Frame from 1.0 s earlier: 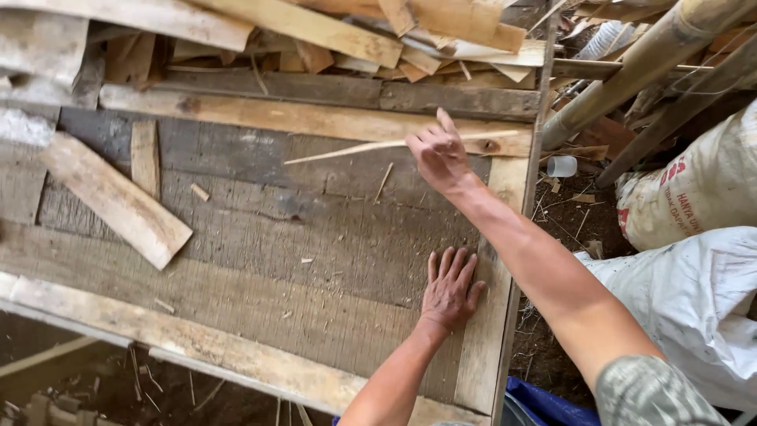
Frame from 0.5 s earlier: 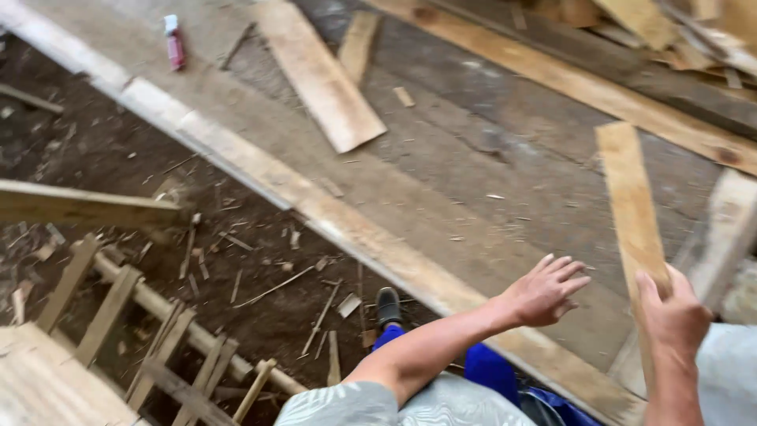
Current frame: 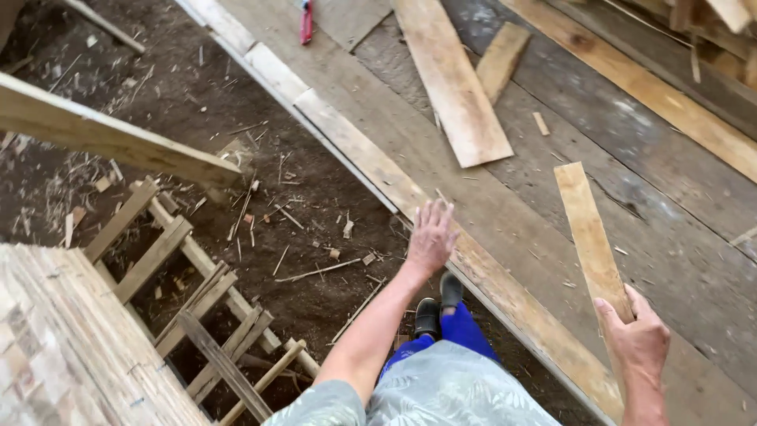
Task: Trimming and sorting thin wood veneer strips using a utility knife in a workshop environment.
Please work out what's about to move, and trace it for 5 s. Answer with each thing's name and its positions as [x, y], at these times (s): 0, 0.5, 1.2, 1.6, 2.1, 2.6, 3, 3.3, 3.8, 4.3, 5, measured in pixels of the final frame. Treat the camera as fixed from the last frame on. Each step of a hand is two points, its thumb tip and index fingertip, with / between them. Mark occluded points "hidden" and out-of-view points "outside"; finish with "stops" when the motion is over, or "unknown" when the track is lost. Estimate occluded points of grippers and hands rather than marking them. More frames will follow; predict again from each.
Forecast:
long narrow tan veneer strip: [597, 266] [445, 175] [428, 159] [348, 75] [285, 33] outside outside outside outside outside outside
left hand: [458, 233]/[452, 204] [383, 217]/[370, 196] [233, 147]/[232, 136] [225, 141]/[225, 140] [195, 116]/[199, 136] [123, 28]/[129, 36] outside outside outside outside outside
right hand: [599, 302]/[629, 283] [446, 194]/[458, 166] [410, 165]/[432, 156] [335, 78]/[348, 62] [270, 28]/[285, 19] [241, 3]/outside outside outside outside outside outside

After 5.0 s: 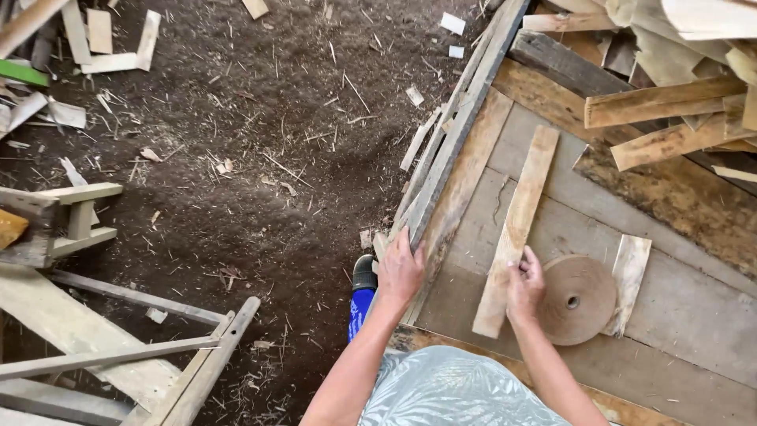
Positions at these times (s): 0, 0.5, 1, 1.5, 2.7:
long narrow tan veneer strip: [516, 231] [520, 229] [513, 233] [500, 240] [500, 240]
pale pinkish veneer offcut: [568, 21] [568, 21] [568, 21] [568, 21] [558, 9]
left hand: [425, 245]/[407, 227] [429, 243]/[406, 222] [434, 247]/[405, 219] [434, 225]/[410, 202] [431, 228]/[407, 208]
right hand: [511, 264]/[532, 248] [500, 267]/[522, 246] [508, 267]/[523, 254] [563, 183]/[581, 173] [563, 5]/[562, 18]

